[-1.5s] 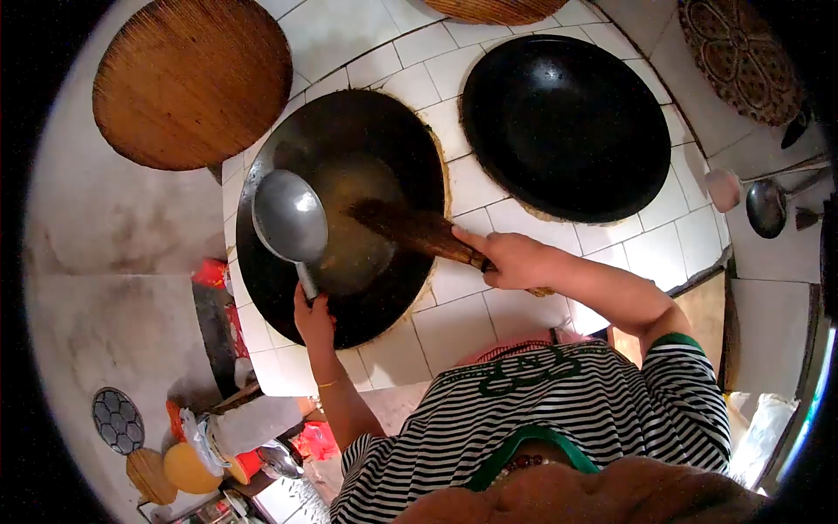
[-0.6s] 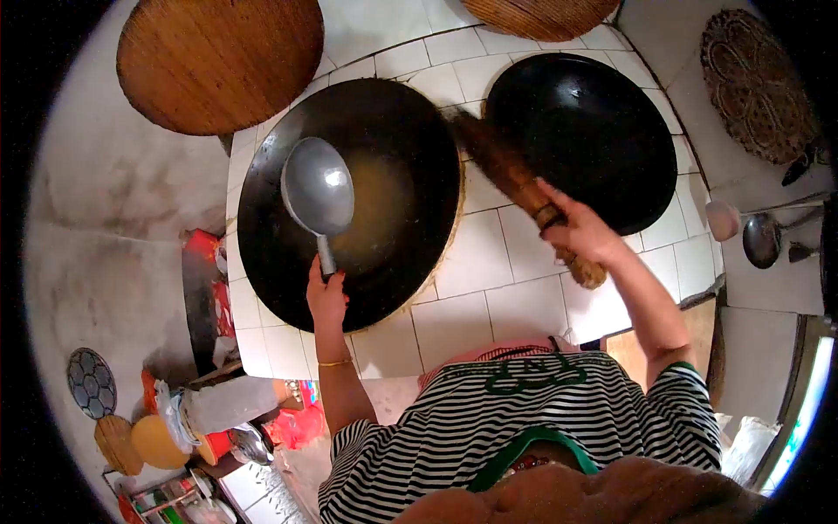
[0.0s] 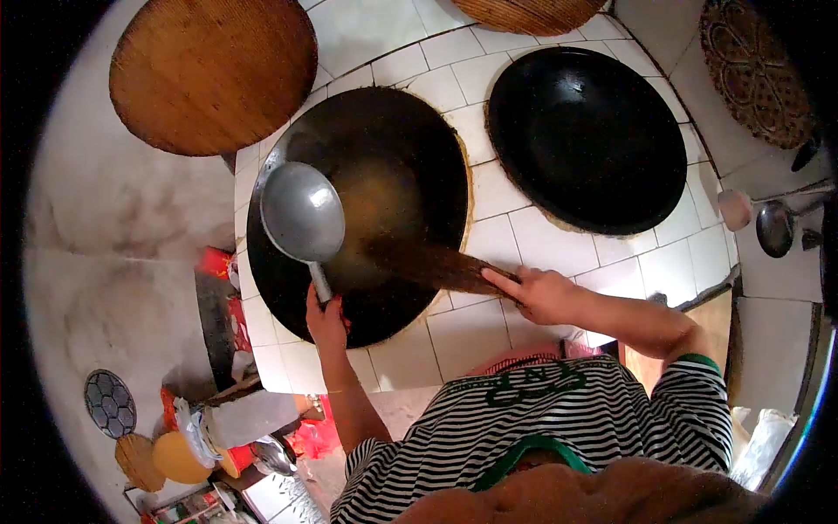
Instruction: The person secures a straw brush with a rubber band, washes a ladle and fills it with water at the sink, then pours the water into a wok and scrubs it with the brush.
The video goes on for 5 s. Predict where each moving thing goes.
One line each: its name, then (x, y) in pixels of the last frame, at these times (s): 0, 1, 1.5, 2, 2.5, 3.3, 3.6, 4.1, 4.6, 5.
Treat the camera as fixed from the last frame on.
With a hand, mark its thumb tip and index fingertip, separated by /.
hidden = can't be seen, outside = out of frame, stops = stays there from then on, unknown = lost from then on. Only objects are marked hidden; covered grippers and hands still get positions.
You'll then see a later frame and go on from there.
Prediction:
large metal ladle with wooden handle: (304, 221) (301, 207) (301, 207) (293, 204) (308, 229) (490, 491) outside outside outside outside
brown straw pot brush: (461, 272) (488, 286) stops
left hand: (337, 295)/(319, 277) (333, 280)/(315, 268) (333, 279)/(315, 267) (329, 284)/(312, 266) (321, 277)/(320, 276) (455, 505)/(465, 490) outside outside outside outside
right hand: (518, 308)/(489, 268) (462, 132)/(457, 125) (432, 104)/(427, 99) (433, 227)/(404, 196) (563, 370)/(560, 343) (591, 521)/(598, 513) outside outside outside outside

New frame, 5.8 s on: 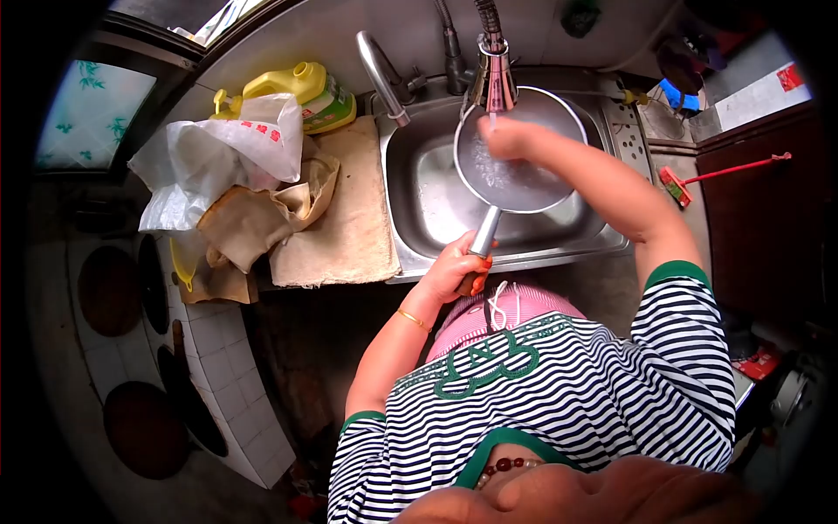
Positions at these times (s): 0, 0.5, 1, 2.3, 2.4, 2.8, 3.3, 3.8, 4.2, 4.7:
large metal ladle with wooden handle: (516, 165) (499, 157) (483, 166) (472, 170) stops
left hand: (485, 264)/(493, 245) (481, 258)/(486, 242) (465, 255)/(475, 242) (461, 273)/(464, 258) (461, 274)/(463, 259) (462, 274)/(465, 258) (465, 270)/(469, 256) stops
right hand: (496, 153)/(483, 149) (488, 186)/(479, 184) (523, 167)/(515, 166) (556, 111)/(548, 95) (551, 85)/(533, 72) (510, 14)/(447, 41) (492, 5)/(436, 50) (487, 102)/(470, 110) (527, 109)/(513, 110) (546, 111)/(533, 111)

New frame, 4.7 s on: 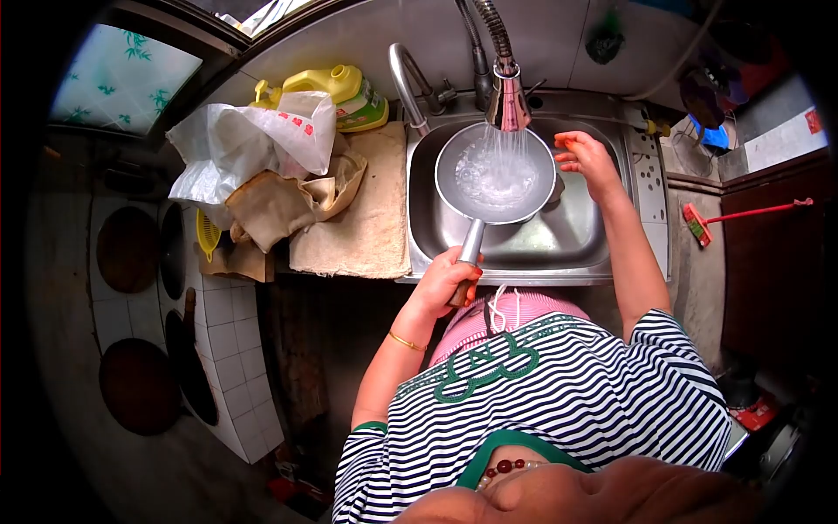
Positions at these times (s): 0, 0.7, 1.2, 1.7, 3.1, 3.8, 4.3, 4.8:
right hand: (568, 140)/(557, 138) (563, 142)/(553, 141) (561, 145)/(551, 143) (558, 147)/(547, 146) (556, 138)/(545, 138) (557, 129)/(546, 129) (555, 124)/(544, 123) (552, 98)/(545, 92)

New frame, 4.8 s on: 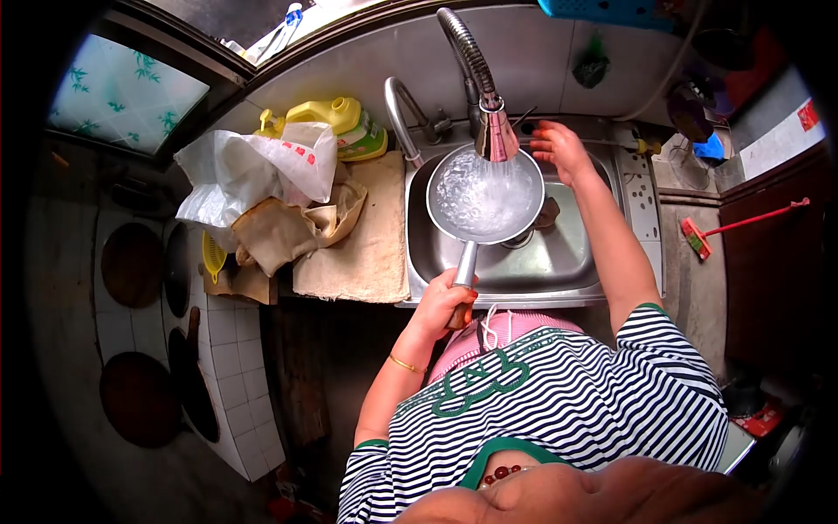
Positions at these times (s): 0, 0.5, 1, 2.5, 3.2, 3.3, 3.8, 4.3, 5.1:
large metal ladle with wooden handle: (483, 203) (479, 205) (475, 212) (167, 370) (150, 331) (152, 327) (150, 317) (139, 300) (158, 347)
brown straw pot brush: (192, 338) (192, 338) (192, 338) (192, 338) (201, 333) (205, 335) (212, 339) (209, 337) (205, 260)
left hand: (472, 294)/(476, 282) (471, 298)/(476, 285) (469, 305)/(473, 292) (188, 406)/(189, 398) (160, 347)/(161, 346) (161, 341)/(162, 341) (160, 330)/(161, 332) (151, 328)/(149, 327) (168, 357)/(169, 355)
right hand: (543, 130)/(537, 123) (533, 112)/(525, 109) (526, 100)/(519, 98) (196, 309)/(195, 303) (182, 335)/(175, 332) (185, 337)/(175, 334) (186, 341)/(178, 341) (180, 338)/(174, 335) (183, 275)/(181, 272)

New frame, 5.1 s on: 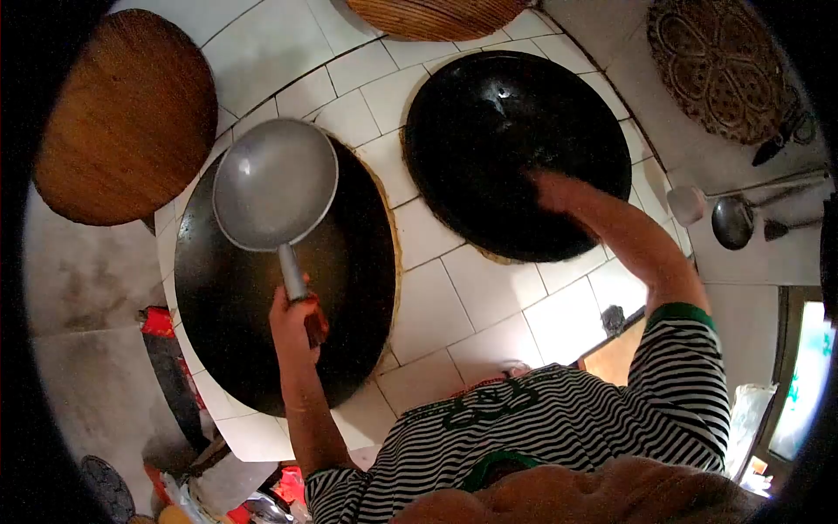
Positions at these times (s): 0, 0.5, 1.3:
brown straw pot brush: (540, 183) (535, 170) (585, 157)
left hand: (309, 300)/(302, 275) (327, 302)/(318, 278) (321, 303)/(314, 280)
right hand: (541, 189)/(528, 157) (536, 183)/(524, 158) (589, 176)/(575, 141)

